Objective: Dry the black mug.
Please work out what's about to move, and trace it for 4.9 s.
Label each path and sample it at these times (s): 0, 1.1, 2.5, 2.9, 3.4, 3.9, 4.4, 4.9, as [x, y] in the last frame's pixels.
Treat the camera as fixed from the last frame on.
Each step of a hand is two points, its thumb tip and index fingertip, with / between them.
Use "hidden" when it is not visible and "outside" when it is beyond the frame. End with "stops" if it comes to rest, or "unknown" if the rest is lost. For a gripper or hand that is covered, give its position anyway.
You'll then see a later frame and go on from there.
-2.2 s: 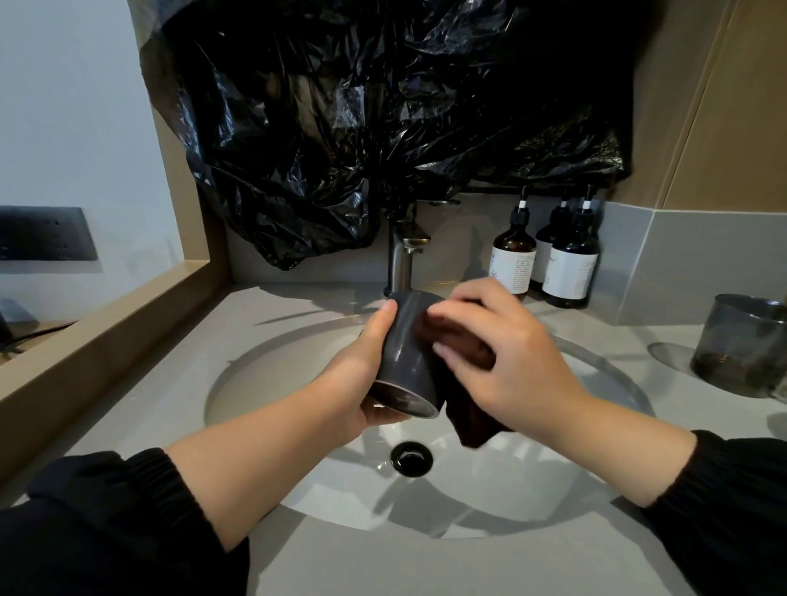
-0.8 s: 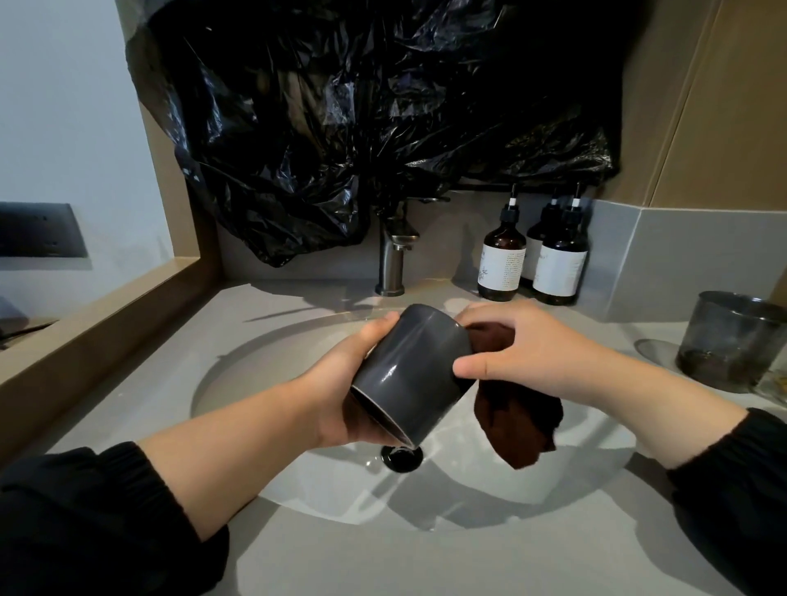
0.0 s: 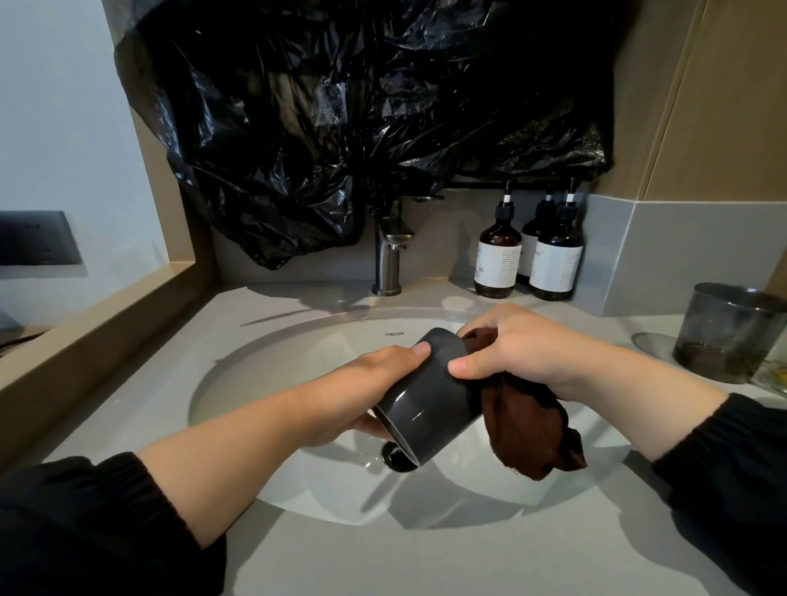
black ceramic mug: [430, 396] [406, 347] [397, 347] [412, 335] [436, 357] [443, 378] [419, 366] [398, 342]
brown cloth: [524, 415] [459, 343] [448, 410] [512, 349] [549, 398] [545, 409] [487, 373] [453, 430]
left hand: [433, 344]/[440, 368] [417, 331]/[412, 320] [397, 309]/[424, 335] [394, 300]/[422, 319] [413, 321]/[453, 352] [454, 348]/[449, 343] [426, 336]/[432, 354] [403, 311]/[425, 339]
right hand: [442, 372]/[449, 369] [449, 323]/[429, 292] [421, 355]/[410, 349] [498, 279]/[485, 261] [468, 334]/[463, 336] [453, 344]/[456, 348] [452, 315]/[442, 296] [418, 351]/[409, 348]

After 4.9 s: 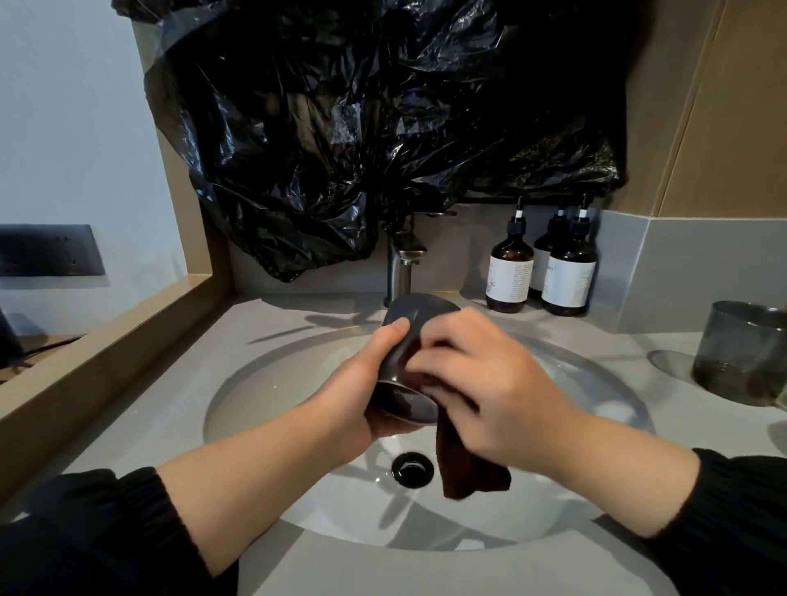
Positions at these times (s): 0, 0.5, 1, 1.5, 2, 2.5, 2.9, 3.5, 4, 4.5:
black ceramic mug: [409, 358] [411, 346] [426, 336] [441, 353] [423, 356] [430, 364] [401, 350] [437, 356] [418, 339] [411, 330]
brown cloth: [465, 449] [492, 381] [529, 405] [539, 409] [490, 373] [498, 380] [466, 452] [515, 386] [517, 378] [504, 417]
left hand: [415, 327]/[436, 355] [395, 311]/[415, 332] [406, 304]/[440, 334] [448, 323]/[452, 344] [442, 314]/[428, 341] [450, 322]/[434, 349] [405, 306]/[413, 339] [446, 317]/[434, 337] [425, 292]/[412, 325] [400, 287]/[406, 317]
right hand: [430, 367]/[421, 364] [484, 312]/[481, 309] [474, 332]/[475, 342] [486, 335]/[482, 341] [469, 326]/[447, 304] [461, 314]/[447, 300] [443, 375]/[424, 356] [495, 315]/[474, 316] [494, 322]/[475, 318] [478, 351]/[465, 342]

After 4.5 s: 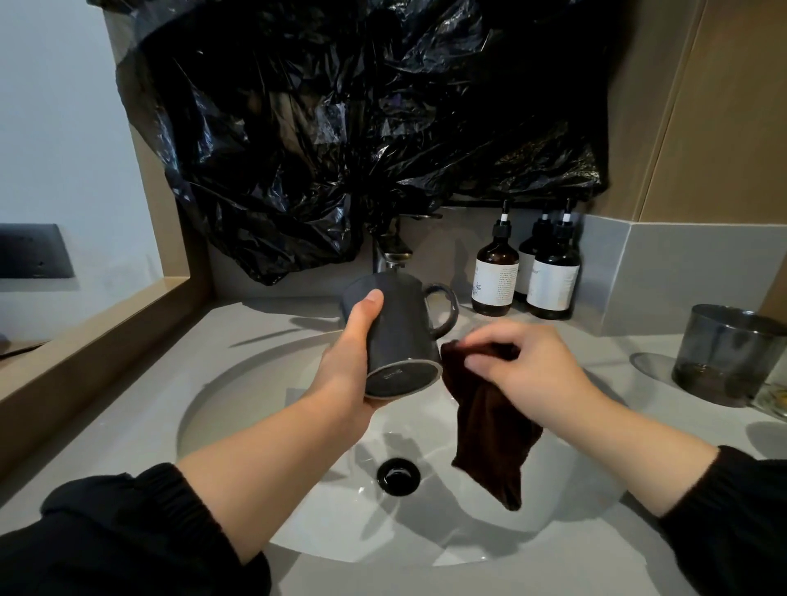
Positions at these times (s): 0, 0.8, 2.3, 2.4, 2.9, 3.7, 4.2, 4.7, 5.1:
black ceramic mug: [396, 334] [437, 359] [413, 342] [418, 345] [441, 370] [477, 439] [490, 453] [479, 431] [425, 409]
brown cloth: [491, 423] [527, 430] [519, 409] [527, 407] [531, 379] [568, 442] [577, 447] [545, 393] [498, 398]
left hand: [385, 291]/[391, 321] [447, 329]/[434, 323] [415, 308]/[403, 313] [417, 311]/[411, 314] [442, 339]/[447, 348] [421, 393]/[470, 389] [424, 431]/[425, 445] [455, 423]/[439, 429] [401, 377]/[395, 400]
right hand: [464, 356]/[451, 347] [534, 375]/[481, 339] [479, 354]/[460, 336] [490, 358]/[466, 337] [502, 345]/[480, 311] [490, 427]/[486, 416] [479, 434]/[485, 418] [487, 330]/[500, 331] [470, 342]/[473, 328]

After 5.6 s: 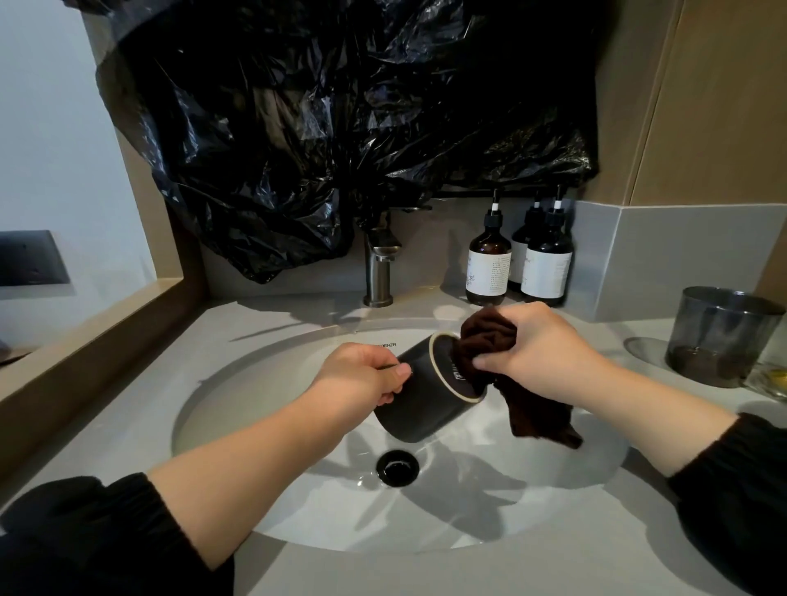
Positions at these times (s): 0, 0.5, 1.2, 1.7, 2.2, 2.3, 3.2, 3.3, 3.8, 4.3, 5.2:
black ceramic mug: [427, 388] [423, 375] [424, 398] [417, 378] [390, 336] [398, 336] [453, 397] [453, 394] [429, 379] [439, 361] [425, 362]
brown cloth: [516, 383] [526, 387] [500, 394] [492, 319] [519, 388] [495, 416] [555, 445] [555, 442] [524, 402] [492, 435] [466, 415]
left hand: [403, 368]/[399, 388] [392, 354]/[392, 379] [394, 364]/[391, 385] [378, 354]/[374, 371] [349, 338]/[345, 350] [355, 340]/[349, 351] [430, 421]/[415, 427] [430, 417]/[409, 429] [397, 369]/[378, 400] [417, 371]/[397, 401] [402, 360]/[397, 392]
right hand: [467, 360]/[462, 336] [478, 332]/[472, 305] [479, 346]/[452, 327] [494, 311]/[476, 260] [495, 345]/[469, 324] [462, 365]/[450, 335] [482, 381]/[511, 385] [482, 377]/[511, 384] [472, 322]/[485, 337] [435, 377]/[435, 384] [444, 389]/[419, 382]

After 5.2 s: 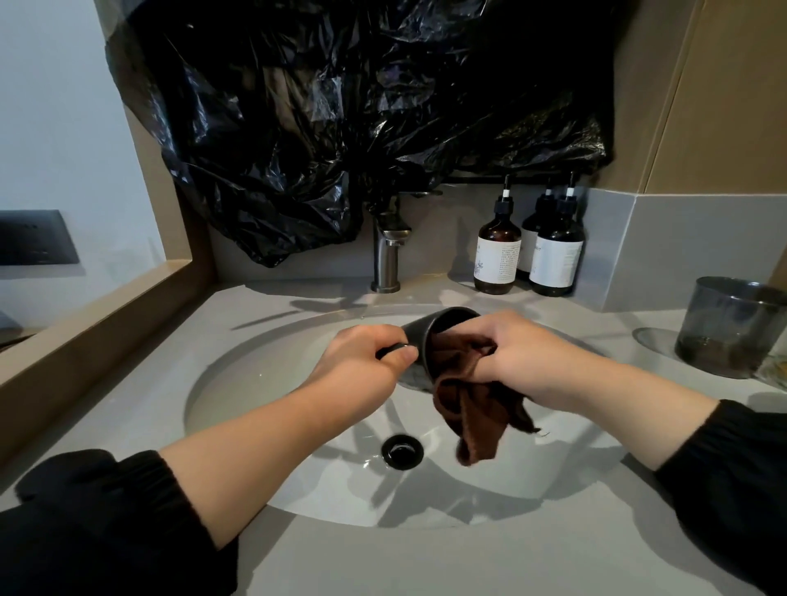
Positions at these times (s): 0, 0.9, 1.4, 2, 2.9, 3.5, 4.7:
black ceramic mug: [434, 347] [451, 356] [430, 351] [416, 358] [429, 387] [427, 368] [442, 384]
brown cloth: [475, 399] [509, 425] [516, 405] [494, 398] [505, 335] [464, 380] [500, 429]
left hand: [411, 344]/[406, 375] [424, 349]/[410, 378] [409, 338]/[401, 362] [397, 345]/[386, 374] [417, 370]/[381, 382] [404, 352]/[381, 376] [420, 369]/[398, 390]
right hand: [453, 373]/[428, 366] [474, 382]/[462, 381] [481, 371]/[442, 352] [479, 380]/[440, 357] [473, 377]/[487, 396] [492, 368]/[466, 377] [474, 405]/[438, 411]

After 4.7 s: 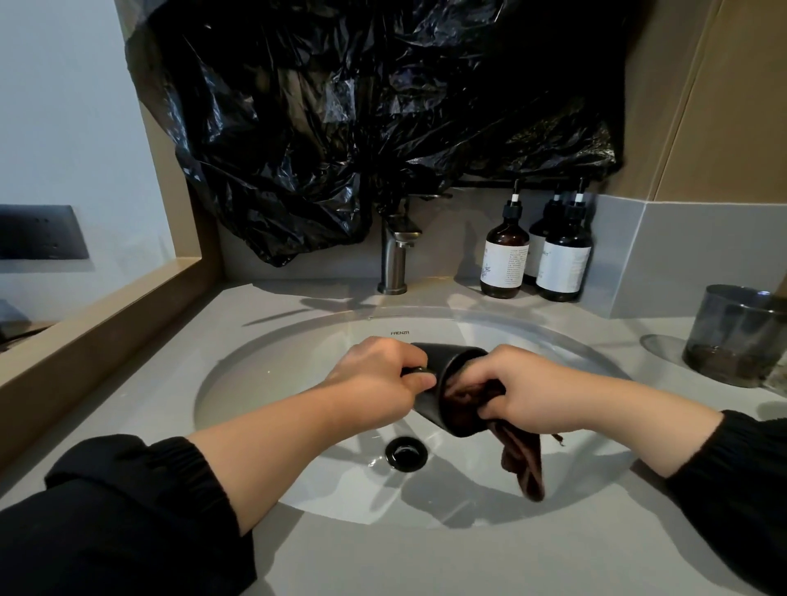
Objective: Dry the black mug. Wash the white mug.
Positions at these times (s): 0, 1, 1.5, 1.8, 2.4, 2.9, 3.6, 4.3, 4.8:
black ceramic mug: [450, 386] [446, 341] [424, 327] [429, 332] [661, 325] outside outside stops
brown cloth: [507, 433] [481, 403] [531, 355] [534, 338] outside hidden outside stops
white ceramic mug: hidden hidden hidden outside outside outside outside outside [745, 445]
left hand: [428, 371]/[406, 392] [430, 364]/[414, 383] [393, 321]/[382, 354] [393, 324]/[385, 352] [592, 306]/[601, 337] [708, 334]/[731, 371] outside outside [743, 410]/outside
right hand: [481, 408]/[445, 413] [477, 361]/[454, 343] [527, 311]/[506, 282] [545, 336]/[502, 327] outside outside outside outside outside

